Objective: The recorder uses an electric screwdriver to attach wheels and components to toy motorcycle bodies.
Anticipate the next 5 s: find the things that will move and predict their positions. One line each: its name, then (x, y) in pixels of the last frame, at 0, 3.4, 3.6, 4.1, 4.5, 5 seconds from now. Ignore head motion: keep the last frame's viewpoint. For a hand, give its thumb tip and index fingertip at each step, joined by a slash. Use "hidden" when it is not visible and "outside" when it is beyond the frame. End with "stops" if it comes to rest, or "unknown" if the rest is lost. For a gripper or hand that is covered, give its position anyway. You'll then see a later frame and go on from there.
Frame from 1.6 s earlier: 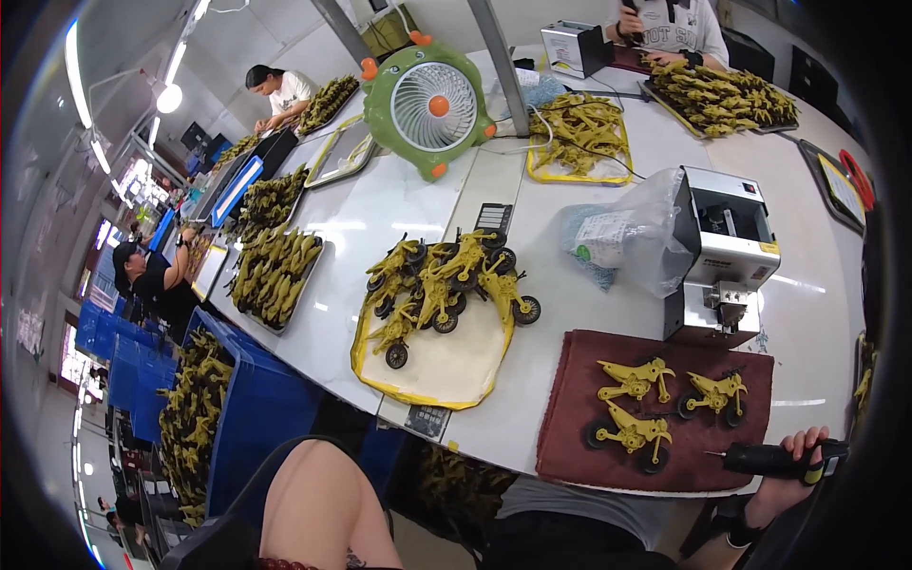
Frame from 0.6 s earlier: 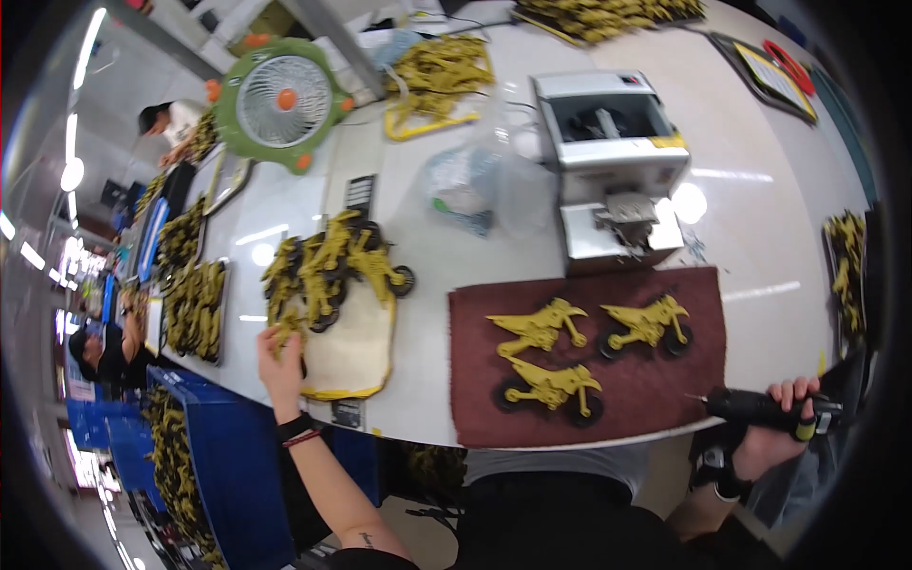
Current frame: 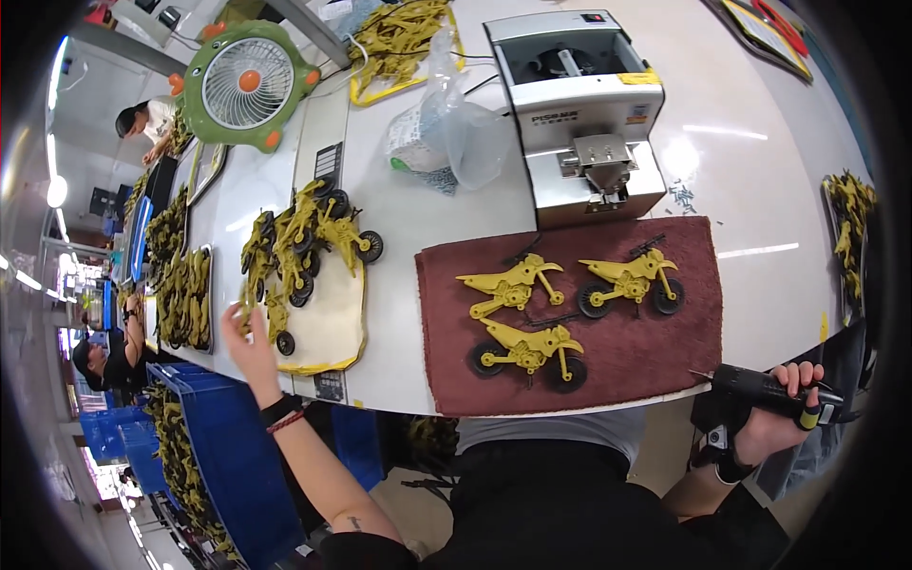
black electric screwdriver: (765, 392) (731, 235) stops
yellow toy motorcycle body: (275, 312) hidden hidden (278, 300) (264, 333) (267, 317)
left hand: (253, 312)/(240, 306) (419, 197)/(399, 165) (464, 163)/(451, 130) (287, 309)/(274, 297) (268, 327)/(258, 325) (277, 317)/(264, 316)
right hand: (809, 395)/(816, 374) (454, 203)/(448, 183) (478, 190)/(472, 171) (341, 285)/(337, 275) (309, 303)/(299, 299) (325, 309)/(322, 300)

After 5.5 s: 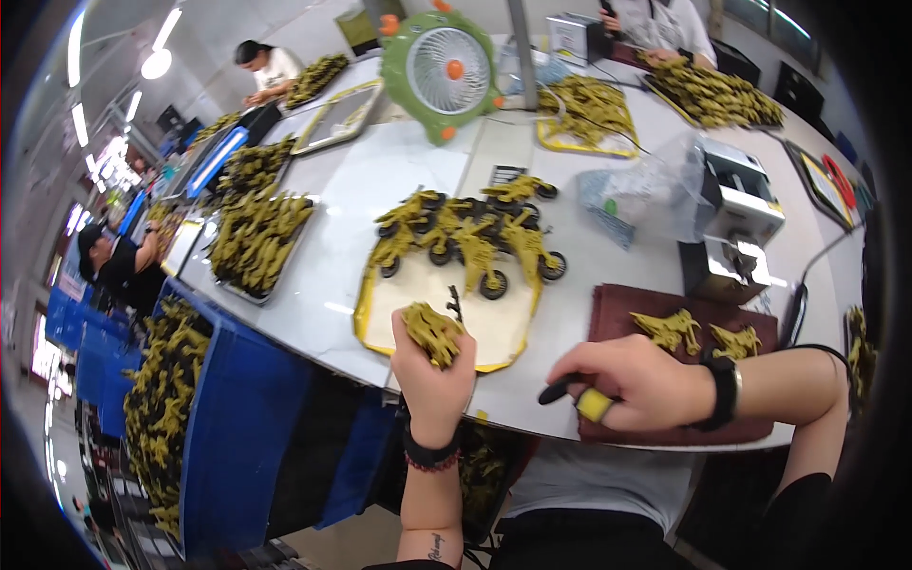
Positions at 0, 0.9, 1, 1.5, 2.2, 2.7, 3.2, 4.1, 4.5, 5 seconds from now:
yellow toy motorcycle body: (432, 333) (634, 389) (632, 386) (647, 386) (649, 389) (649, 392) (656, 397) (672, 404) (665, 411) (675, 405)
black toy wheel: (559, 389) (710, 397) (709, 395) (711, 383) (708, 391) (706, 394) (703, 406) (716, 416) (716, 419) (714, 426)
black toy handlebar: (455, 302) (645, 345) (643, 346) (657, 346) (661, 347) (664, 350) (670, 352) (681, 350) (677, 350) hidden
left hand: (456, 327)/(436, 321) (647, 392)/(640, 361) (646, 389)/(638, 358) (661, 389)/(648, 357) (663, 389)/(651, 361) (660, 387)/(655, 368) (664, 385)/(664, 369) (673, 382)/(677, 363) (672, 381)/(668, 378) (687, 386)/(686, 373)
right hand: (589, 406)/(556, 376) (708, 415)/(721, 379) (706, 413)/(719, 378) (710, 397)/(724, 358) (702, 412)/(715, 370) (699, 421)/(716, 368) (695, 438)/(710, 378) (702, 425)/(712, 386) (702, 432)/(713, 395) (690, 443)/(705, 401)

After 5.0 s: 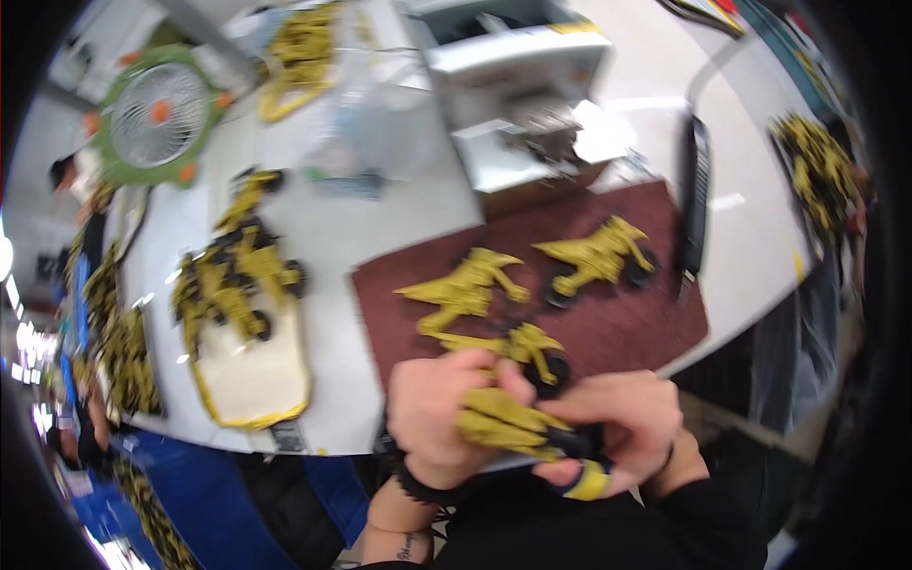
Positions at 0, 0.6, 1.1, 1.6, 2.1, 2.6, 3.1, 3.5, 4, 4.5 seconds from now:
yellow toy motorcycle body: (502, 422) (552, 347) (561, 348) (560, 345) (544, 385) (461, 428) (459, 493) (521, 467) (562, 437) (579, 425)
black toy wheel: (573, 442) (587, 396) (596, 394) (593, 391) (584, 421) (482, 483) (396, 525) (545, 517) hidden hidden
black toy handlebar: hidden hidden hidden hidden hidden (561, 384) (591, 406) (610, 412) (626, 395) (603, 393)
left hand: (529, 375)/(502, 380) (548, 358)/(520, 317) (545, 358)/(530, 313) (546, 355)/(525, 308) (561, 386)/(530, 348) (536, 414)/(481, 392) (514, 555)/(503, 506) (551, 459)/(520, 427) (536, 418)/(524, 447) (552, 418)/(558, 427)
right hand: (534, 471)/(549, 410) (584, 438)/(583, 364) (589, 420)/(593, 362) (586, 420)/(591, 361) (642, 393)/(615, 315) (567, 390)/(548, 373) (587, 445)/(549, 395) (600, 465)/(569, 385) (641, 428)/(580, 370) (612, 431)/(574, 370)

